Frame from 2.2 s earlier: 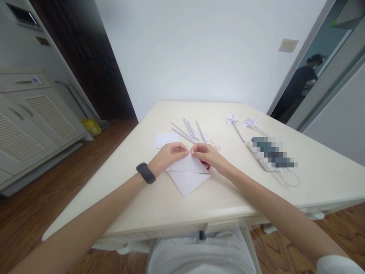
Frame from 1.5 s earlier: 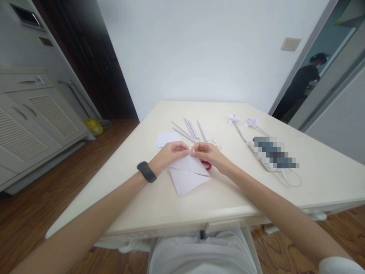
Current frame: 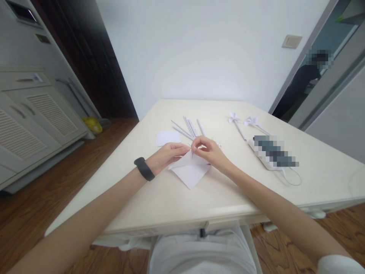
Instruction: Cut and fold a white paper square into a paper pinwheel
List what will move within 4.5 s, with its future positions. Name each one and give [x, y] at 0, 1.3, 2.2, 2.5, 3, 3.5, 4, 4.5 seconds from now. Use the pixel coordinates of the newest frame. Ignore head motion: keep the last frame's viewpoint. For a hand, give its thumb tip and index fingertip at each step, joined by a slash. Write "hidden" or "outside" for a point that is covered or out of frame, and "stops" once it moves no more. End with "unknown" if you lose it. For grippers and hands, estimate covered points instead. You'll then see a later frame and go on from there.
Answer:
white paper square with diagonal cuts: [190, 167] [191, 164] [193, 166] [197, 166] [192, 162] [193, 158] [192, 157] [187, 156]
left hand: [191, 150]/[195, 152] [191, 152]/[189, 154] [192, 157]/[189, 158] [192, 154]/[189, 157] [188, 146]/[186, 151] [188, 146]/[186, 150] [187, 143]/[185, 147] [181, 138]/[183, 142]
right hand: [194, 149]/[194, 150] [191, 152]/[196, 152] [195, 147]/[194, 150] [197, 144]/[195, 148] [202, 136]/[198, 142] [202, 137]/[198, 141] [200, 140]/[197, 144] [197, 150]/[199, 150]

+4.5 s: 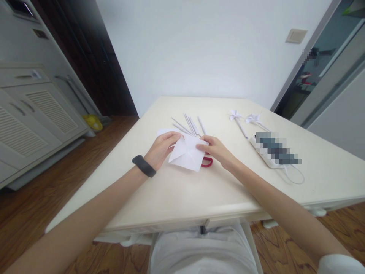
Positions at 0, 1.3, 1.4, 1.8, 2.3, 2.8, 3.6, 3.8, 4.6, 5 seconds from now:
white paper square with diagonal cuts: [187, 153] [191, 152] [191, 152] [196, 156] [193, 166] [192, 167] [190, 168] stops
left hand: [182, 136]/[184, 140] [186, 140]/[186, 140] [185, 141]/[186, 141] [187, 148]/[186, 148] [191, 150]/[190, 149] stops
right hand: [198, 147]/[200, 147] [198, 146]/[199, 145] [198, 145]/[198, 145] [199, 142]/[199, 144] [192, 152]/[194, 153] [192, 149]/[194, 149] [194, 146]/[195, 150] [194, 145]/[196, 151] [192, 151]/[194, 153] [193, 151]/[195, 154]

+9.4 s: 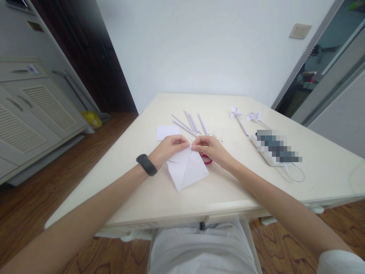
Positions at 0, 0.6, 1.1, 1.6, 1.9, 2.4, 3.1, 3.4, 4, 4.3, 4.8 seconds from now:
white paper square with diagonal cuts: [187, 166] [187, 166] [188, 166] [188, 167] [188, 167] [188, 167] [189, 166] [189, 166] [190, 164] [193, 164] [194, 163]

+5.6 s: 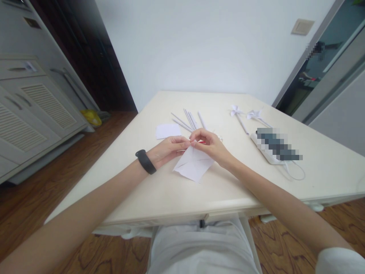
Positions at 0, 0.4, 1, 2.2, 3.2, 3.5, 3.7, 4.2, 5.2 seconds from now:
right hand: [192, 143]/[192, 142] [191, 143]/[192, 142] [191, 145]/[191, 144] [191, 148]/[191, 146] [201, 145]/[195, 141] [200, 146]/[194, 141] [200, 146]/[194, 141] [194, 143]/[193, 144] [194, 141]/[194, 144]

